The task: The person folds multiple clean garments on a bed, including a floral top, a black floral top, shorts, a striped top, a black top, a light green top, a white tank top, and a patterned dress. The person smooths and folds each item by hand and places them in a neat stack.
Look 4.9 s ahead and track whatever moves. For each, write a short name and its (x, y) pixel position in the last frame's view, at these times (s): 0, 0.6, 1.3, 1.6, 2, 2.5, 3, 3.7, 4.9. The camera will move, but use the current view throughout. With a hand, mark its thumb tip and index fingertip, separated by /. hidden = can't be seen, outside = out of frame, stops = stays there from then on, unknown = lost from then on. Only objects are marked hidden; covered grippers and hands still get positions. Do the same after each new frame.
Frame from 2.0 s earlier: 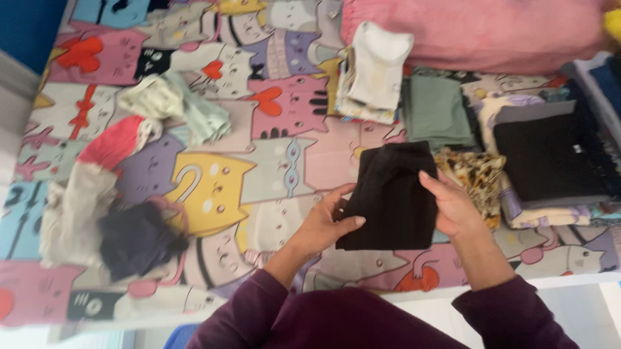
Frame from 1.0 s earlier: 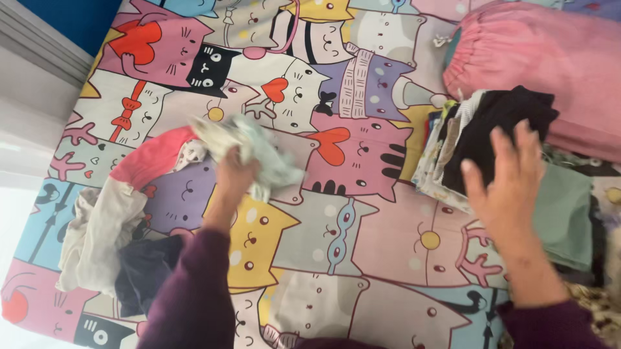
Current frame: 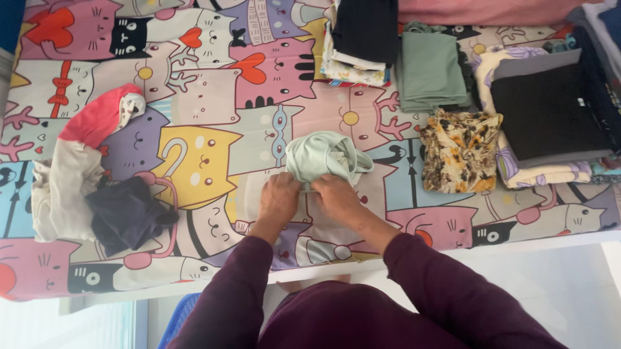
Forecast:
light green tank top: (320, 160) (384, 193) (394, 249) (373, 203) (373, 215) (281, 101) (273, 190) (269, 159) (290, 95)
cream white tank top: (357, 170) (337, 166) stops
left hand: (294, 190)/(300, 182) (349, 194)/(334, 192) (314, 143)/(339, 148) (314, 207)/(304, 204) (258, 166)/(251, 153) (167, 150)/(145, 137) (200, 183)/(210, 163) (261, 206)/(250, 203) (212, 77)/(204, 59)
right hand: (314, 193)/(313, 188) (394, 155)/(392, 145) (352, 255)/(326, 228) (415, 248)/(384, 203) (484, 174)/(463, 158) (441, 138)/(444, 112) (383, 112)/(336, 118) (301, 162)/(309, 155) (374, 58)/(380, 36)

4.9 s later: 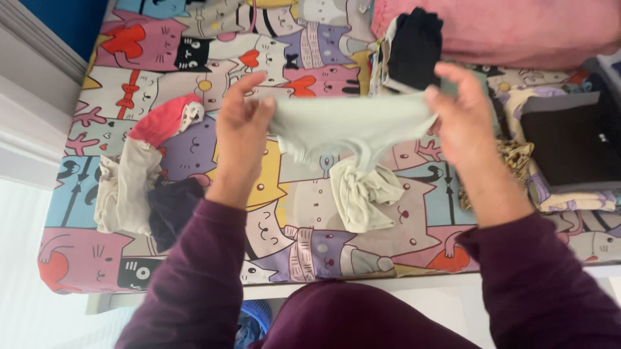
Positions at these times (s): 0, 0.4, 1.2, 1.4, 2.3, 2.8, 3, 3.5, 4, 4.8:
light green tank top: (349, 126) (523, 99) (555, 178) (547, 122) outside (474, 46) stops
cream white tank top: (366, 194) (366, 194) (366, 194) (366, 194) (366, 194) (373, 192) (399, 212) (418, 242) (423, 224) (476, 250)
left hand: (269, 101)/(263, 83) (336, 84)/(329, 65) (446, 167)/(439, 150) (471, 128)/(471, 107) (339, 166)/(331, 168) (353, 195)/(352, 193) (390, 191)/(390, 193) (422, 210)/(423, 209) (452, 195)/(474, 200) (376, 238)/(349, 232)
right hand: (429, 95)/(437, 74) (561, 74)/(570, 53) (521, 162)/(533, 151) (532, 121)/(546, 104) (424, 43)/(444, 15) (383, 197)/(376, 187) (426, 210)/(418, 197) (440, 243)/(449, 214) (419, 243)/(417, 202) (614, 304)/(589, 271)

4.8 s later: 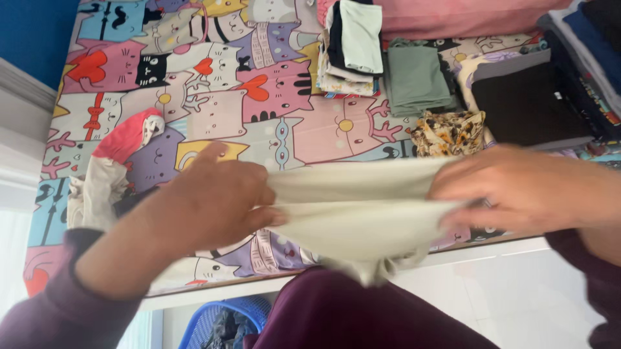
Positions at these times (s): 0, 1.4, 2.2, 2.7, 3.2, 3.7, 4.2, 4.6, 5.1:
cream white tank top: (359, 213) (317, 213) (334, 95) (336, 157) (328, 168) (319, 100) (325, 194) stops
left hand: (262, 215)/(242, 214) (213, 235)/(185, 232) (242, 66)/(231, 32) (233, 109)/(234, 96) (251, 152)/(255, 143) (208, 61)/(228, 47) (269, 262)/(269, 257) (285, 172)/(281, 161) (283, 176)/(278, 180)
right hand: (452, 235)/(441, 212) (427, 222)/(412, 191) (427, 58)/(436, 42) (444, 123)/(443, 115) (403, 169)/(403, 160) (422, 69)/(432, 70) (384, 244)/(384, 238) (356, 170)/(356, 155) (364, 174)/(374, 154)

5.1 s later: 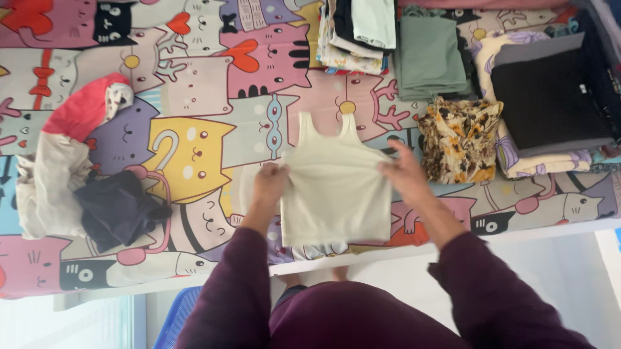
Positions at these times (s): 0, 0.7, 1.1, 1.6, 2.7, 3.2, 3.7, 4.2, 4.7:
cream white tank top: (336, 189) (393, 44) (447, 230) (394, 54) (370, 21) stops
patterned white romper with red lining: (58, 160) (58, 160) (58, 160) (58, 160) (112, 104) (292, 145) (308, 182) (282, 210) (299, 204)
left hand: (288, 168)/(282, 171) outside (431, 190)/(436, 173) (372, 22)/outside (61, 81)/(93, 71) (197, 115)/(215, 128) (306, 255)/(299, 245) (252, 299)/(249, 299) (269, 219)/(261, 211)
right hand: (379, 168)/(391, 145) (559, 58)/(576, 32) (480, 155)/(471, 144) (432, 18)/(438, 8) (303, 117)/(296, 46) (328, 153)/(334, 132) (380, 205)/(383, 201) (301, 193)/(298, 184) (366, 193)/(364, 192)

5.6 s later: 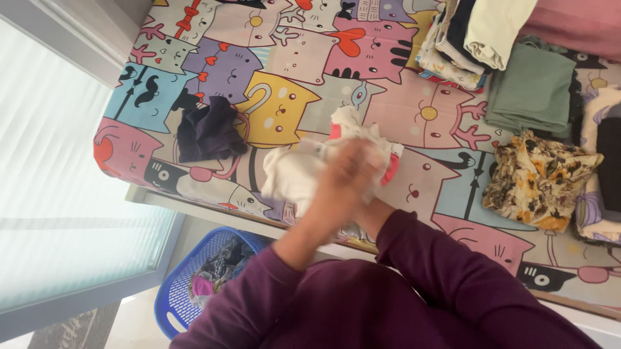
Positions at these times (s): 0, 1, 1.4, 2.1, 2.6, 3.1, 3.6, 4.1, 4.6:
patterned white romper with red lining: (320, 170) (403, 138) (437, 11) (376, 159) (362, 169) (374, 167) (392, 192) (412, 171) (460, 158)
left hand: (374, 163)/(372, 147) (347, 107)/(365, 101) (363, 1)/outside (334, 129)/(333, 116) (359, 201)/(356, 177) (365, 221)/(355, 195) (400, 205)/(395, 209) (305, 160)/(310, 167) (305, 138)/(306, 141)
right hand: (328, 205)/(327, 191) (446, 145)/(447, 119) (471, 31)/outside (458, 143)/(446, 145) (416, 134)/(404, 125) (407, 127)/(393, 121) (379, 137)/(363, 130) outside outside

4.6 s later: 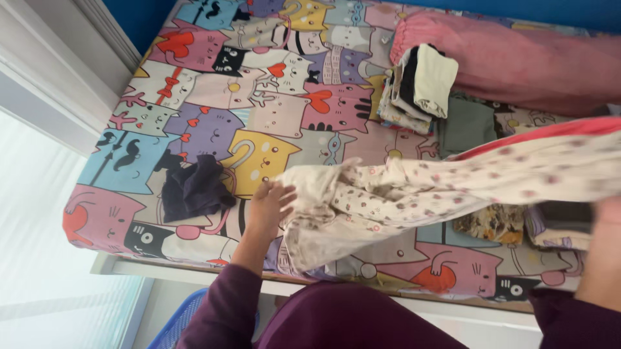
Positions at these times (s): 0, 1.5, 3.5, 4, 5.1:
patterned white romper with red lining: (417, 192) (358, 191) (396, 20) (283, 164) (305, 49)
left hand: (287, 184)/(287, 187) (333, 151)/(309, 134) outside (284, 240)/(269, 223) outside
right hand: (600, 151)/(601, 144) (383, 157)/(370, 146) outside (379, 227)/(380, 214) outside

